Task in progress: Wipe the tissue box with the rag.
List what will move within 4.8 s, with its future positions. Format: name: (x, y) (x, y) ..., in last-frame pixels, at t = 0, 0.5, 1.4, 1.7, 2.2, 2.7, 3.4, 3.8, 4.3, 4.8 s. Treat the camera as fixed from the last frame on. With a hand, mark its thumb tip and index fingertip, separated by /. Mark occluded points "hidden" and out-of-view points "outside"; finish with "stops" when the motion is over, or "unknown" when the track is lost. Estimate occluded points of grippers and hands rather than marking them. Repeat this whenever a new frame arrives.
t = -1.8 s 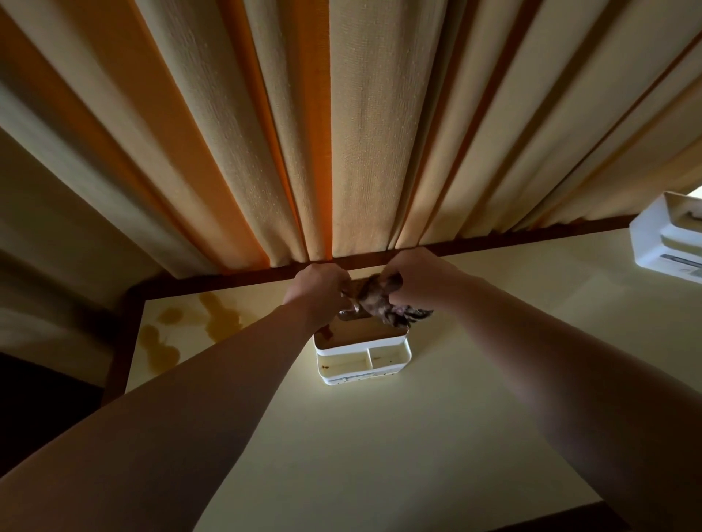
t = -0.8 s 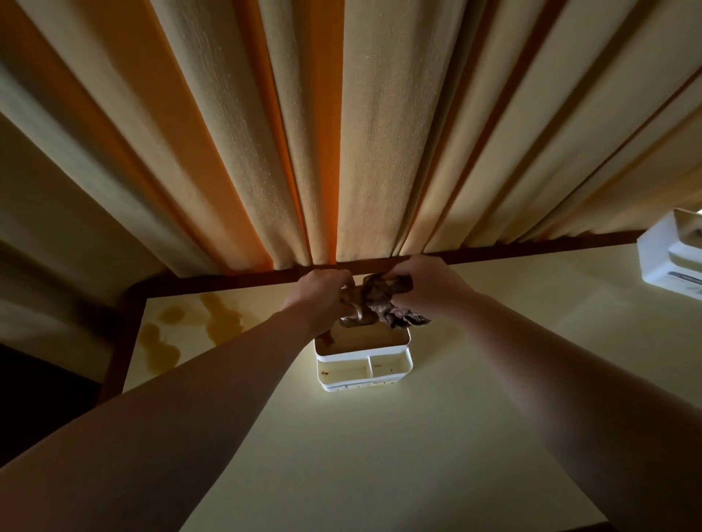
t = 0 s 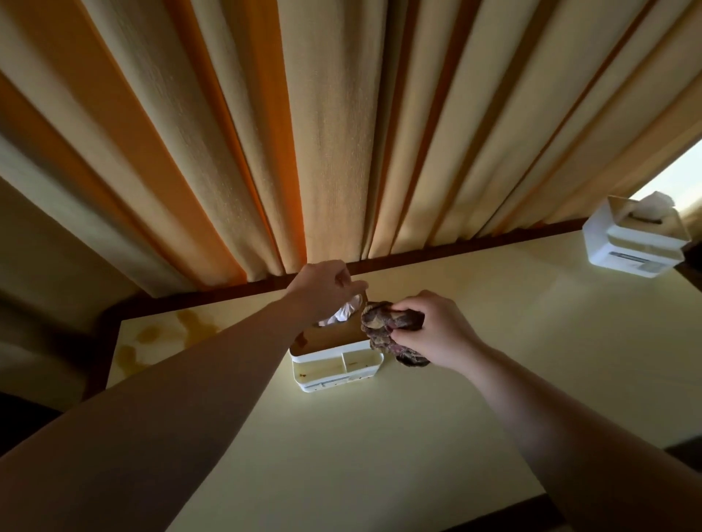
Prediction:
brown checkered rag: (391, 330) (339, 421) (331, 433) (280, 381) (298, 315) (307, 343) (307, 330) (301, 317) (308, 335) (304, 308)
left hand: (366, 284)/(349, 285) (312, 400)/(308, 390) (320, 445)/(324, 408) (275, 389)/(276, 353) (291, 308)/(298, 289) (303, 344)/(302, 332) (298, 325)/(302, 316) (295, 312)/(303, 293) (297, 342)/(297, 319) (295, 303)/(299, 284)
right hand: (394, 332)/(391, 308) (341, 433)/(329, 399) (347, 354)/(350, 332) (313, 368)/(315, 286) (322, 366)/(319, 291) stops

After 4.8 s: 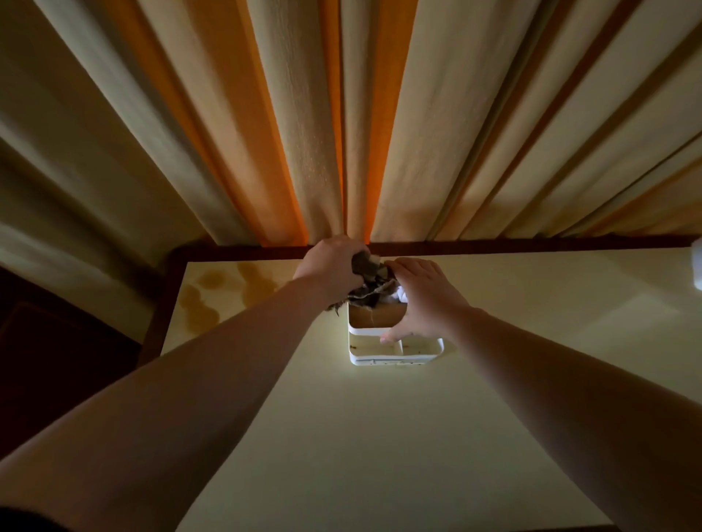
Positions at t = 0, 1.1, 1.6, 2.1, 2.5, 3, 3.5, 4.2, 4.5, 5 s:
white tissue box with wooden lid: (392, 316) (390, 318) (386, 317) (379, 323) stops
brown checkered rag: (370, 282) (363, 293) (335, 332) (335, 317) (341, 351) (335, 313) (339, 343) (336, 357) (339, 318) (337, 333)
left hand: (361, 275)/(368, 256) (350, 296)/(352, 272) (330, 327)/(329, 304) (329, 314)/(335, 300) (335, 343)/(335, 331) (328, 304)/(331, 290) (330, 332)/(328, 319) (332, 352)/(327, 338) (328, 307)/(327, 295) (332, 325)/(329, 313)

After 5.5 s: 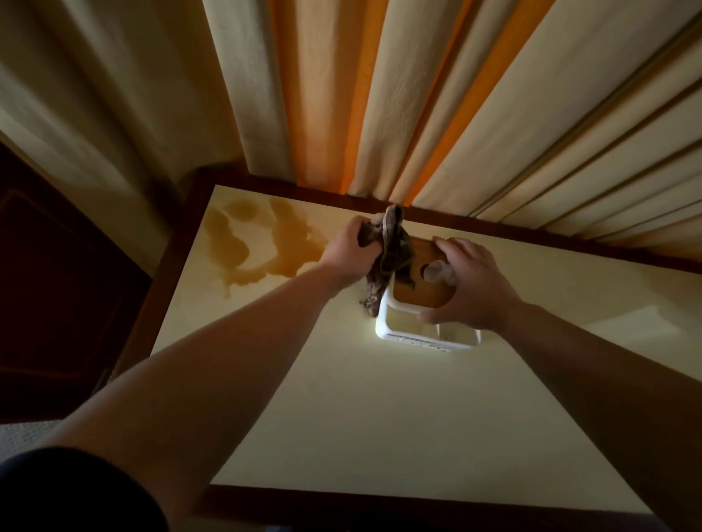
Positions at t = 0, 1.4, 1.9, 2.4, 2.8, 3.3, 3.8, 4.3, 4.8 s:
brown checkered rag: (385, 252) (372, 271) (362, 275) (374, 286) (389, 252) (373, 303) (386, 260) (371, 304) (384, 265)
left hand: (380, 239)/(379, 231) (359, 259)/(359, 250) (344, 264)/(345, 253) (373, 275)/(375, 265) (385, 236)/(392, 227) (367, 297)/(370, 286) (382, 247)/(385, 240) (367, 296)/(368, 284) (382, 256)/(383, 248)
right hand: (418, 315)/(437, 238) (433, 331)/(418, 233) (385, 304)/(447, 219) (404, 339)/(435, 232) (409, 342)/(422, 246) (402, 343)/(432, 240) (406, 344)/(428, 248) (404, 345)/(430, 242) (406, 343)/(432, 249)

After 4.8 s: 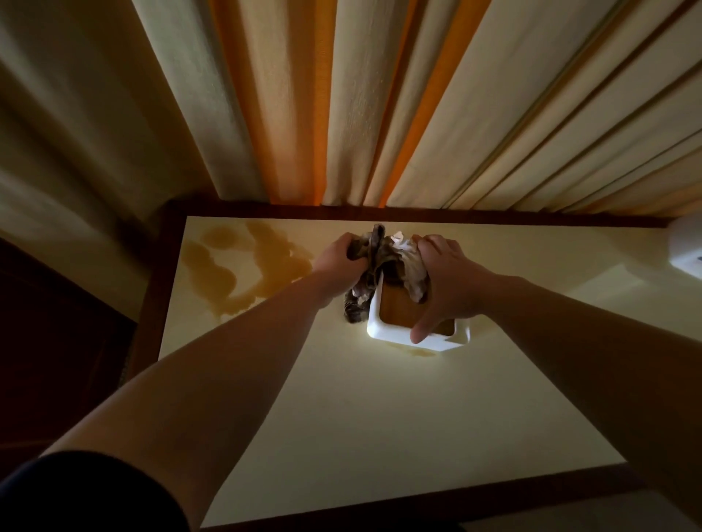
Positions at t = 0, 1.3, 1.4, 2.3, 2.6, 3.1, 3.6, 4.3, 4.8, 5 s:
brown checkered rag: (371, 270) (368, 297) (374, 280) (345, 290) (339, 295) (366, 275) (359, 297) (364, 274) (364, 289) (368, 265)
left hand: (368, 261)/(367, 253) (364, 290)/(361, 283) (367, 268)/(365, 262) (332, 272)/(327, 267) (331, 275)/(328, 273) (368, 268)/(367, 259) (364, 288)/(363, 279) (367, 266)/(367, 256) (364, 274)/(364, 267) (373, 247)/(370, 240)
right hand: (406, 344)/(414, 247) (407, 343)/(414, 240) (407, 341)/(411, 243) (369, 293)/(446, 225) (411, 338)/(414, 234) (429, 343)/(411, 253) stops

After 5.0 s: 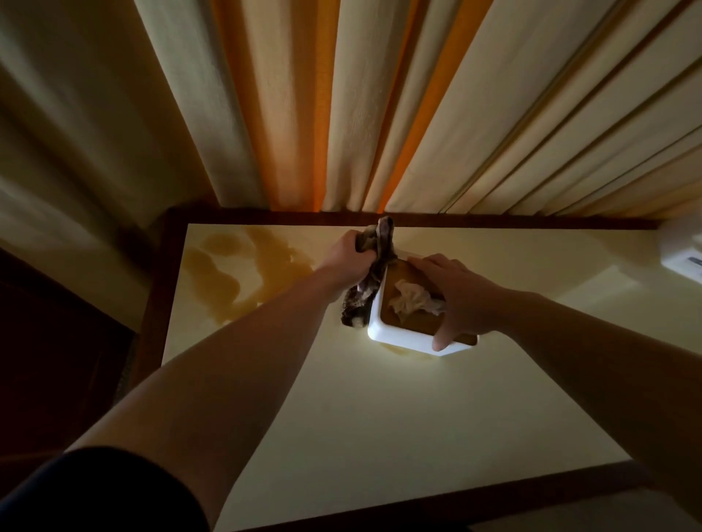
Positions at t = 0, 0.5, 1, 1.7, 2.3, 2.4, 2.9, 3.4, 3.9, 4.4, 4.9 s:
brown checkered rag: (369, 270) (363, 306) (367, 275) (355, 315) (347, 311) (347, 311) (357, 315) (369, 274) (359, 317) (365, 285) (362, 316)
left hand: (373, 251)/(371, 245) (362, 299)/(360, 294) (375, 251)/(369, 249) (350, 304)/(349, 299) (340, 295)/(332, 289) (338, 295)/(332, 290) (356, 299)/(355, 294) (378, 250)/(376, 250) (363, 309)/(357, 304) (374, 257)/(368, 255) (365, 307)/(361, 303)
right hand: (428, 348)/(409, 259) (429, 348)/(409, 253) (429, 349)/(409, 257) (435, 344)/(405, 247) (372, 284)/(447, 236) (377, 305)/(425, 231) (410, 349)/(427, 246) stops

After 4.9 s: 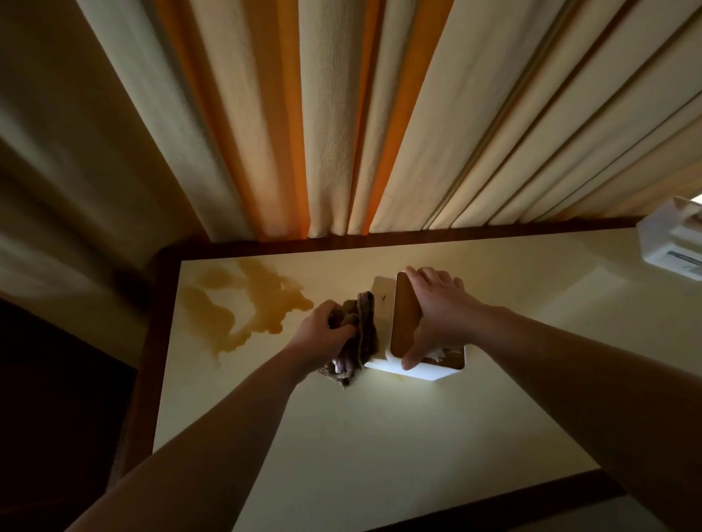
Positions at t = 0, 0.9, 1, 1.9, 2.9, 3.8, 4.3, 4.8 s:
white tissue box with wooden lid: (417, 328) (416, 328) (416, 328) (418, 329) (426, 334) (419, 308) (416, 291) (408, 286)
brown checkered rag: (352, 337) (352, 344) (352, 341) (356, 344) (369, 429) stops
left hand: (353, 328)/(349, 324) (350, 338)/(347, 331) (354, 328)/(350, 322) (351, 345)/(347, 341) (402, 324)/(387, 291) (408, 325)/(380, 261) (391, 335)/(372, 256) (392, 302)/(360, 248)
right hand: (399, 365)/(404, 267) (399, 365)/(403, 266) (398, 364)/(403, 266) (398, 365)/(403, 265) (430, 386)/(462, 288) (449, 338)/(488, 293) (415, 339)/(454, 277) (418, 314)/(446, 252)

